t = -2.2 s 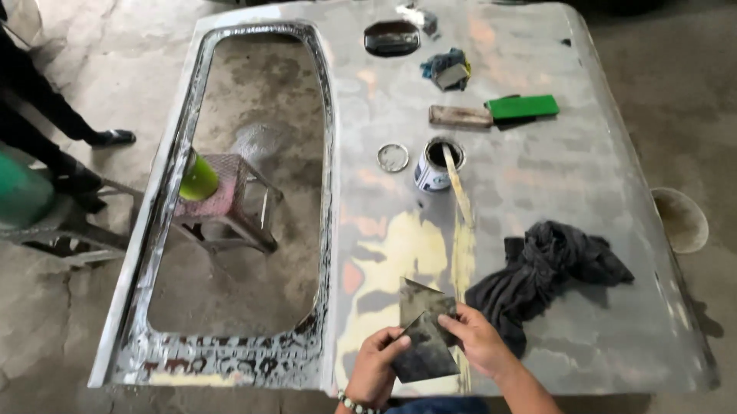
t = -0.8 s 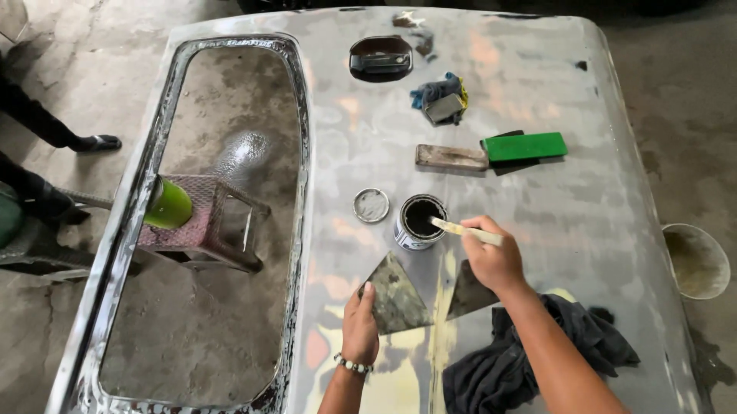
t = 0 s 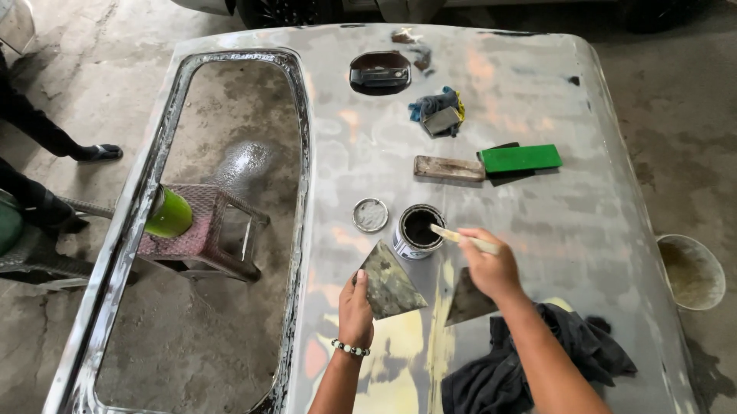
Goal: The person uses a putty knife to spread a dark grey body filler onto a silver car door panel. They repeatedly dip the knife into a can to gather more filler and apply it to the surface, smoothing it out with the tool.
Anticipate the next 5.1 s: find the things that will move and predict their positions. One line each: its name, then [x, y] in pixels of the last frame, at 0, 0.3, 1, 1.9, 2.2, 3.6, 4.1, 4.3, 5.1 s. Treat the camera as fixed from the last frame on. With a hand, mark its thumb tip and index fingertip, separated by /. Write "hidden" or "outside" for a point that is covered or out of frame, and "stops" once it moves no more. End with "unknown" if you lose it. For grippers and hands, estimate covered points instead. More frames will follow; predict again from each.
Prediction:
mottled grey metal putty scraper: [388, 284] [387, 287] [424, 315] outside outside [493, 398] [492, 387] [490, 377] [518, 356]
dark metal putty scraper: [469, 299] [479, 303] [490, 366] outside outside outside outside outside hidden
long wooden stir stick: [464, 239] [461, 242] [477, 303] [586, 389] [612, 380] [637, 383] [623, 358] [647, 368] [696, 403]
open can of body filler: [418, 231] [418, 231] [446, 282] [555, 380] [607, 389] stops
crumpled black cloth: [536, 362] [536, 362] [536, 362] [559, 365] [550, 386] outside stops
left hand: [360, 273]/[376, 268] [359, 273]/[373, 270] [399, 295]/[419, 292] [492, 407]/[511, 398] outside [473, 400]/[470, 384] [469, 388]/[466, 373] [466, 377]/[469, 366] [484, 350]/[498, 345]
right hand: [465, 239]/[460, 232] [464, 242]/[457, 239] [477, 297]/[475, 296] [571, 374]/[562, 370] [595, 362]/[582, 359] [610, 367]/[596, 357] [625, 341]/[602, 334] [654, 349]/[626, 339] [704, 384]/[666, 363]

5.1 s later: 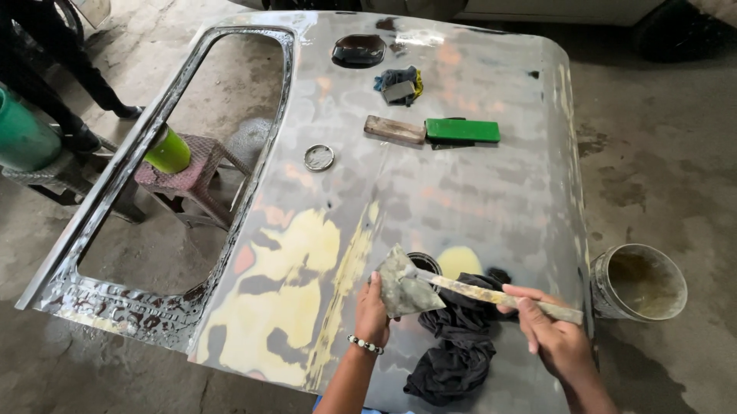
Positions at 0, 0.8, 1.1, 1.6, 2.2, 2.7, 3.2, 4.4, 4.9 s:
dark metal putty scraper: hidden [546, 384] [558, 381] [536, 373] [526, 379] [530, 381] [529, 385] [548, 380] [540, 380]
long wooden stir stick: [495, 297] [500, 301] [510, 295] [497, 287] [484, 305] [489, 311] [485, 314] [511, 299] [510, 298]
right hand: [528, 299]/[509, 287] [538, 307]/[517, 296] [553, 302]/[527, 291] [529, 291]/[511, 283] [508, 327]/[495, 312] [510, 339]/[499, 324] [511, 341]/[498, 331] [557, 319]/[540, 298] [550, 315]/[535, 298]

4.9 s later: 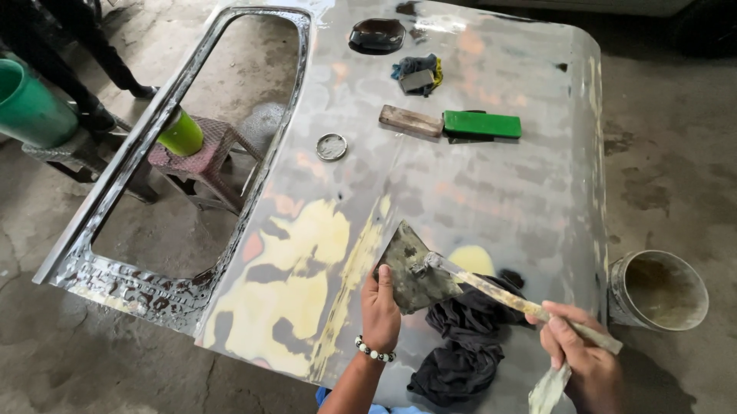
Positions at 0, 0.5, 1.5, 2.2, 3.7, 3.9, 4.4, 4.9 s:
mottled grey metal putty scraper: [415, 270] [408, 271] [408, 276] [391, 287] [329, 327] [336, 353] [314, 363] [291, 363]
dark metal putty scraper: [548, 390] [555, 398] [563, 395] [510, 345] [392, 350] [378, 339] [362, 309] [370, 363]
long wooden stir stick: [523, 305] [516, 320] [529, 313] [499, 282] [472, 280] stops
left hand: [383, 269]/[397, 269] [380, 268]/[393, 269] [380, 274]/[392, 268] [362, 283]/[372, 278] [318, 343]/[316, 320] [344, 359]/[334, 330] [271, 379]/[297, 362] [279, 391]/[284, 371]
right hand: [563, 324]/[548, 305] [546, 349]/[530, 335] [576, 324]/[555, 308] [518, 278]/[510, 278] [398, 346]/[393, 331] [377, 336]/[372, 326] [377, 314]/[371, 308] [381, 346]/[371, 339]

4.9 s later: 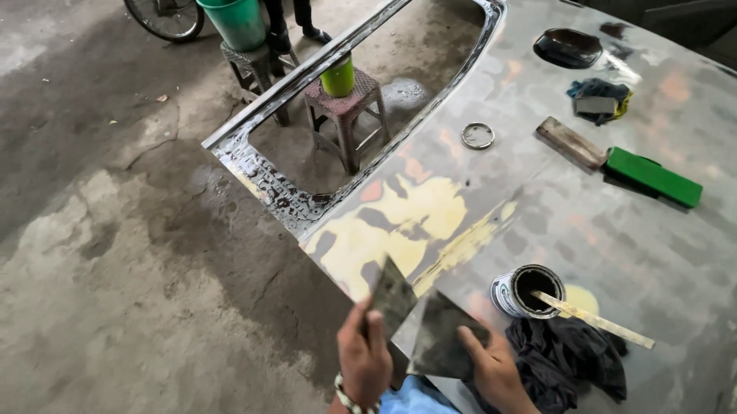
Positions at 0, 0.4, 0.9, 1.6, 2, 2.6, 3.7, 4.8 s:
mottled grey metal putty scraper: [391, 297] [391, 332] [345, 326] [340, 362] [327, 346] [323, 327] stops
dark metal putty scraper: [444, 338] [453, 283] [430, 351] [381, 349] [412, 345] [383, 323] [343, 227] [313, 249]
left hand: [375, 313]/[381, 301] [378, 345]/[379, 329] [307, 343]/[325, 360] [296, 370]/[306, 357] [285, 360]/[307, 352] [293, 337]/[302, 328] [310, 339]/[317, 336] [307, 335]/[320, 324]
right hand: [465, 328]/[452, 319] [471, 291]/[462, 276] [436, 354]/[425, 340] [395, 359]/[387, 334] [416, 335]/[405, 328] [393, 330]/[374, 311] [343, 229]/[334, 227] [321, 243]/[314, 245]

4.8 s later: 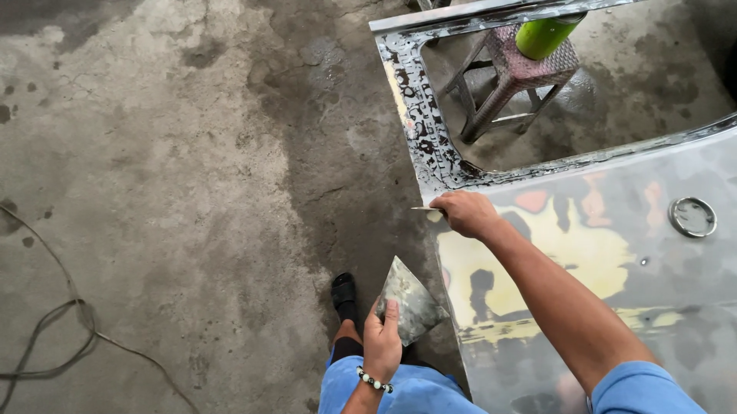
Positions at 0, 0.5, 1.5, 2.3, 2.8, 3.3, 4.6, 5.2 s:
mottled grey metal putty scraper: [408, 304] [406, 303] [414, 309] [417, 316] [417, 315] [407, 312] [437, 281] [435, 292]
dark metal putty scraper: [431, 212] [427, 214] [450, 257] [473, 326] [509, 311] [471, 218] [452, 223] [466, 260]
left hand: [391, 301]/[404, 295] [389, 300]/[400, 296] [395, 304]/[405, 298] [398, 311]/[406, 304] [390, 310]/[402, 303] [382, 305]/[394, 301] [429, 288]/[424, 258] [427, 301]/[420, 271]
right hand: [444, 213]/[434, 209] [451, 219]/[432, 212] [465, 268]/[447, 254] [482, 337]/[465, 320] [517, 323]/[511, 308] [487, 223]/[470, 211] [467, 231]/[451, 219] [478, 269]/[464, 255]

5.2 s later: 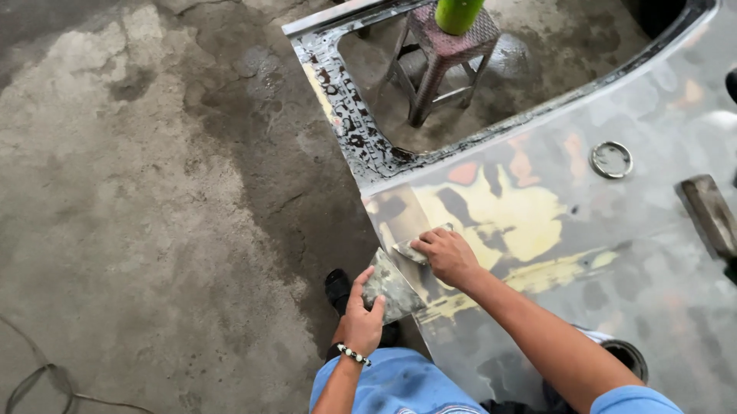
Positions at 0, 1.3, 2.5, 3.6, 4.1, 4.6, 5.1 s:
mottled grey metal putty scraper: [389, 287] [392, 293] [398, 276] [400, 299] [419, 300] [371, 294] [369, 290]
dark metal putty scraper: [417, 248] [461, 244] [417, 199] [479, 307] [473, 314] [439, 273] [370, 203]
left hand: [382, 298]/[371, 270] [384, 301]/[370, 271] [390, 283]/[376, 255] [390, 305]/[377, 274] [411, 306]/[399, 270] [360, 302]/[344, 269] [361, 298]/[346, 270]
right hand: [430, 255]/[414, 244] [461, 251]/[446, 235] [435, 199]/[418, 198] [487, 322]/[469, 307] [477, 329]/[470, 312] [452, 286]/[433, 264] [388, 204]/[373, 200]

